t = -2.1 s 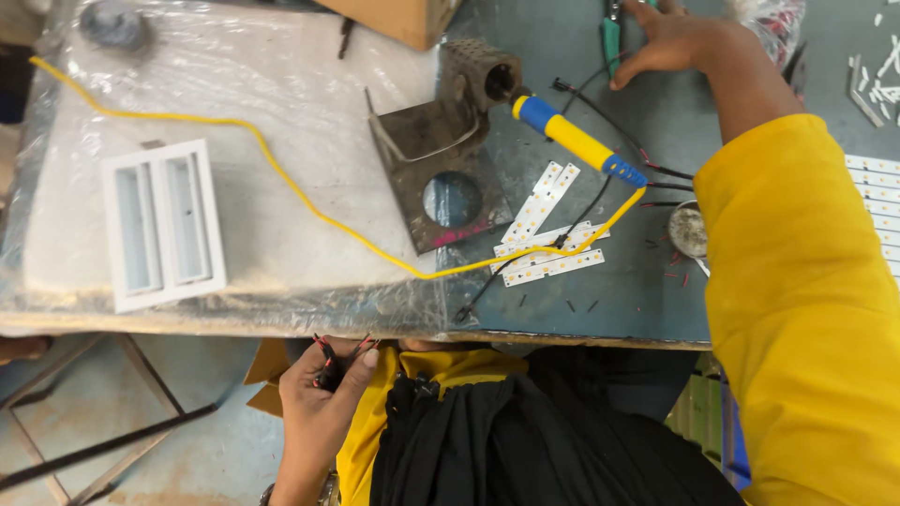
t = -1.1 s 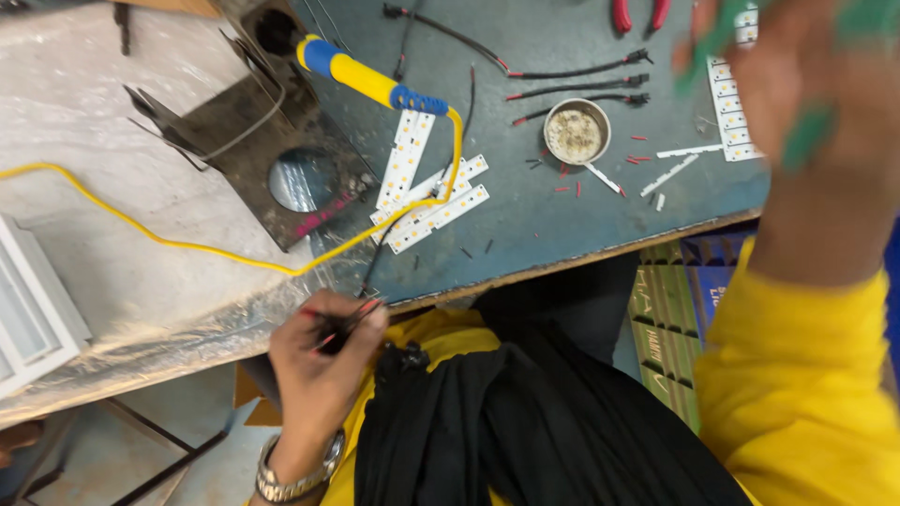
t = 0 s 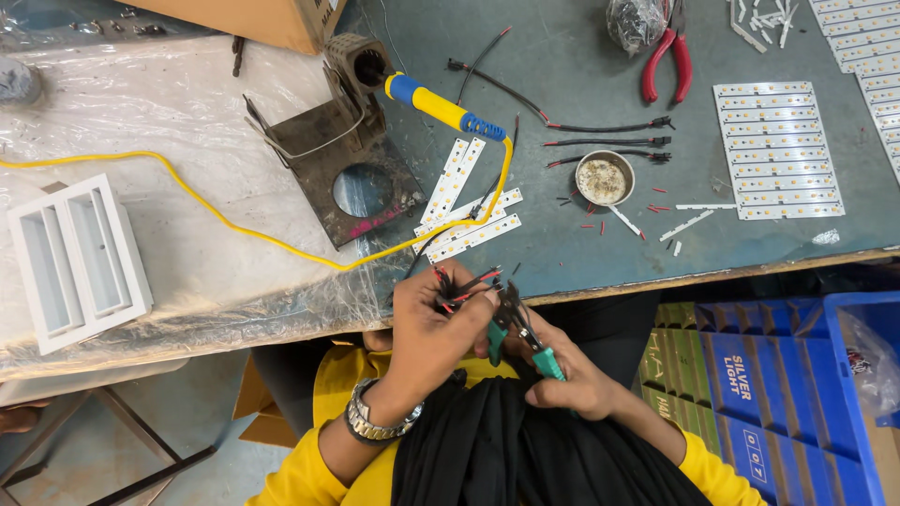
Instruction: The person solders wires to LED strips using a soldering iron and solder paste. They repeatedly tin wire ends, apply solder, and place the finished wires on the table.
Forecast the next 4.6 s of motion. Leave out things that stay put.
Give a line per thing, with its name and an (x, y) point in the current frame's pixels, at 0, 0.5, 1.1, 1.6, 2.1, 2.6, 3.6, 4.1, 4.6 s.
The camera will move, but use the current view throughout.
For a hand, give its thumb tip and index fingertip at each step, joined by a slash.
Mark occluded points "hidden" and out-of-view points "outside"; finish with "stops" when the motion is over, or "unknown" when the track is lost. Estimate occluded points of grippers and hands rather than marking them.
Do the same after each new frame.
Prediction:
green-handled wire stripper: (517, 327) (517, 326) (519, 324) (522, 326) (526, 316) (541, 308) (893, 242) outside outside
bundle of black and red wires: (454, 292) (456, 290) (455, 288) (440, 286) (453, 281) (467, 276) (577, 212) (483, 287) (518, 300)
left hand: (490, 294)/(483, 307) (493, 296)/(488, 305) (492, 295)/(488, 302) (485, 295)/(487, 300) (490, 284)/(488, 294) (490, 281)/(485, 286) (596, 216)/(593, 238) (494, 286)/(496, 293) (529, 298)/(526, 302)
right hand: (540, 403)/(487, 304) (541, 398)/(488, 306) (531, 389)/(490, 324) (543, 402)/(482, 306) (548, 391)/(488, 299) (555, 378)/(500, 286) (799, 266)/(808, 189) outside unknown

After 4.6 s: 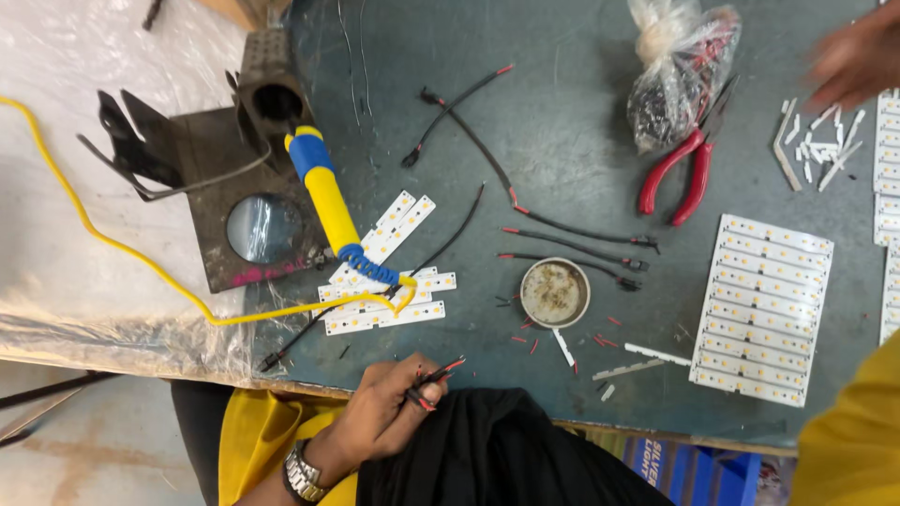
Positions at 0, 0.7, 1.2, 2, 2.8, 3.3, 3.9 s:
bundle of black and red wires: (425, 384) (455, 357) (461, 338) (469, 346) (464, 354) (469, 361) (458, 337)
small bunch of black and red connector wires: (577, 246) (590, 229) (575, 107) (499, 101) (486, 205) (463, 228) (627, 284)
left hand: (436, 387)/(434, 386) (460, 389)/(449, 380) (468, 374)/(462, 367) (474, 379)/(459, 370) (464, 394)/(458, 379) (468, 400)/(455, 386) (465, 342)/(493, 367)

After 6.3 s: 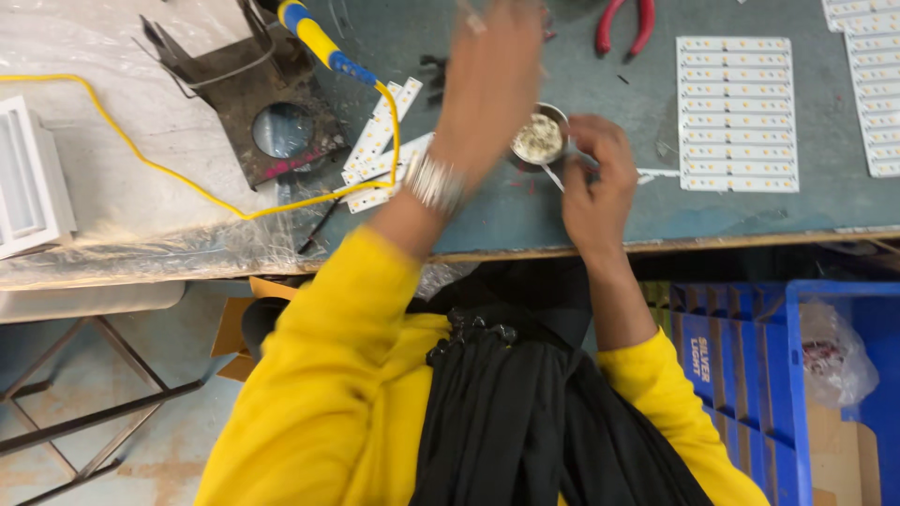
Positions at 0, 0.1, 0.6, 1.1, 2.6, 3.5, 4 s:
single black wire with red tip: (322, 224) (322, 224) (353, 200) (329, 252) (362, 260) (366, 257) (359, 256)
round metal tin of solder paste: (540, 136) (540, 136) (540, 136) (556, 133) (430, 239) (446, 249) (441, 251)
left hand: (538, 43)/outside (514, 181)/(507, 168) (357, 215)/(346, 210) (310, 276)/(304, 261) (342, 280)/(334, 261) (343, 274)/(337, 256) (337, 275)/(329, 259)
right hand: (580, 160)/(569, 131) (588, 170)/(575, 170) (525, 167)/(617, 79) (537, 166)/(626, 82) (443, 278)/(480, 207) (447, 284)/(464, 211) (439, 287)/(459, 211)

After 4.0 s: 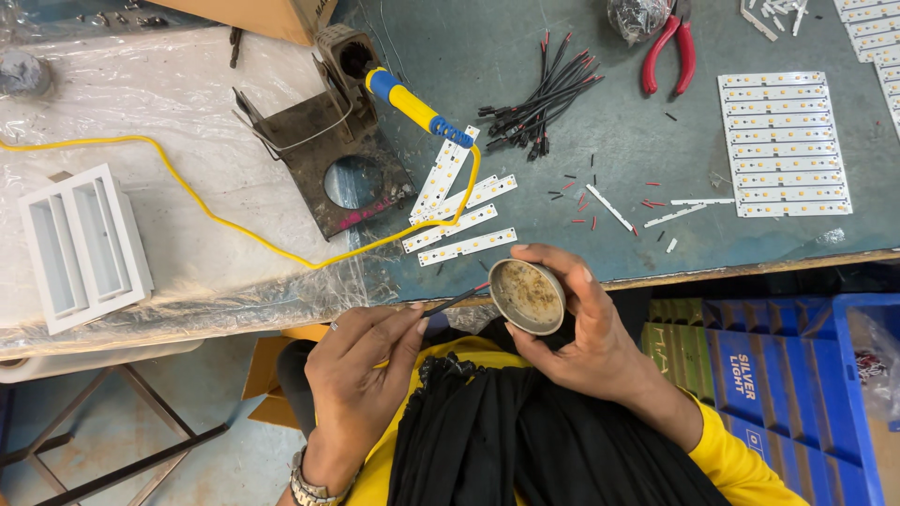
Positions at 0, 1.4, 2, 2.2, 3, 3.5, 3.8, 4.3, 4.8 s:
single black wire with red tip: (444, 304) (449, 310) (450, 311) (451, 311) (431, 295) (367, 295) (329, 290) (317, 305) (361, 282)
round metal tin of solder paste: (527, 295) (525, 289) (523, 291) (522, 291) (602, 214) (595, 182) stops
yellow and blue soldering iron: (387, 86) (387, 86) (387, 86) (387, 86) (387, 86) (387, 86) (387, 86) (456, 117) (553, 233)
left hand: (419, 323)/(413, 308) (423, 330)/(420, 314) (425, 331)/(425, 314) (425, 331)/(425, 314) (408, 317)/(401, 305) (371, 308)/(367, 292) (339, 309)/(335, 291) (334, 321)/(339, 302) (382, 282)/(387, 259)
right hand: (513, 328)/(544, 255) (512, 324)/(582, 247) (511, 323)/(569, 254) (511, 322)/(569, 255) (576, 247)/(677, 159) (524, 269)/(519, 229) (436, 133)/(465, 84) (550, 122)/(539, 90) (625, 211)/(593, 205)

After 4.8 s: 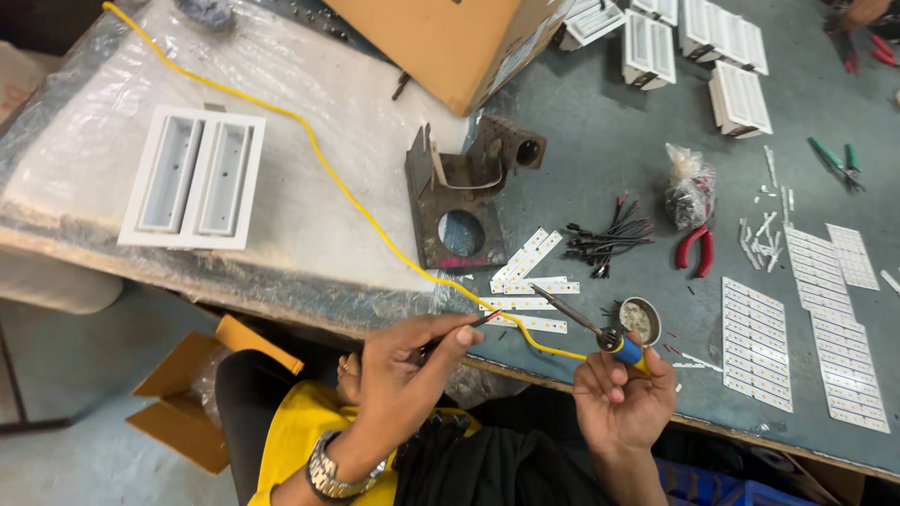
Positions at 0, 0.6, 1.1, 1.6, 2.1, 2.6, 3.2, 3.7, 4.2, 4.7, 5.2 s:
single black wire with red tip: (467, 327) (471, 330) (477, 334) (478, 333) (475, 334) (473, 330) (475, 330) (470, 329) (447, 327) (405, 331) (411, 331)
yellow and blue soldering iron: (624, 350) (619, 358) (619, 362) (617, 362) (616, 360) (615, 359) (616, 360) (616, 357) (632, 304) (610, 273) (604, 339)
left hand: (464, 334)/(472, 314) (463, 339)/(466, 323) (471, 343)/(473, 327) (468, 344)/(472, 329) (466, 346)/(469, 331) (466, 340)/(466, 325) (469, 339)/(469, 325) (462, 339)/(460, 327) (441, 337)/(437, 324) (401, 343)/(397, 331) (409, 341)/(402, 335)
right hand: (653, 353)/(633, 339) (644, 358)/(631, 350) (644, 362)/(629, 354) (642, 362)/(626, 353) (641, 361)/(627, 353) (641, 360)/(627, 353) (640, 362)/(625, 353) (641, 360)/(627, 351) (669, 325)/(655, 302) (646, 293)/(638, 267) (659, 337)/(628, 334)

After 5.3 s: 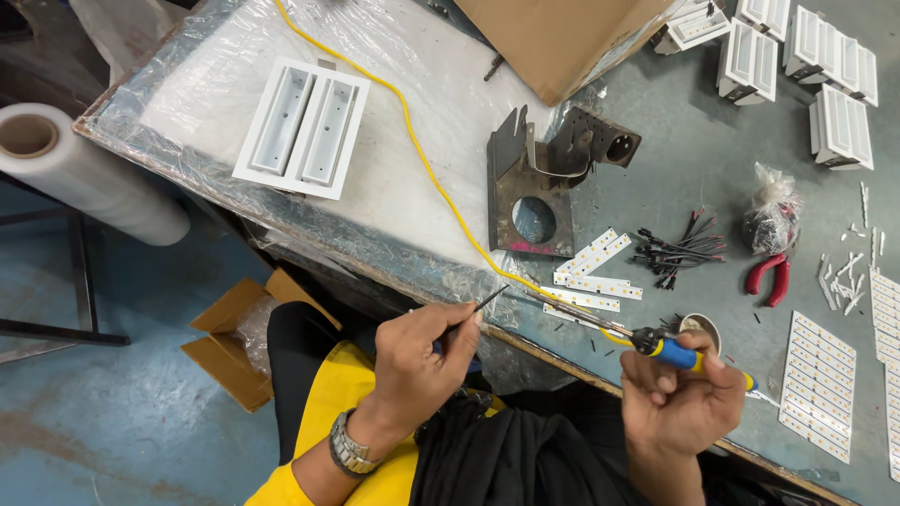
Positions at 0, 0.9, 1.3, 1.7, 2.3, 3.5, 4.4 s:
single black wire with red tip: (478, 305) (516, 320) (523, 322) (527, 323) (493, 263) (503, 261) (504, 261)
yellow and blue soldering iron: (672, 351) (694, 328) (649, 321) (619, 315) (644, 352) (640, 343) (648, 339)
left hand: (477, 316)/(470, 307) (516, 327)/(514, 328) (522, 331)/(518, 334) (524, 330)/(522, 327) (501, 271)/(495, 264) (510, 268)/(502, 269) (508, 271)/(503, 274)
right hand: (718, 358)/(684, 355) (667, 392)/(676, 363) (587, 360)/(627, 354) (571, 362)/(608, 347) (707, 401)/(668, 368) (697, 377)/(660, 349) (708, 376)/(671, 347)

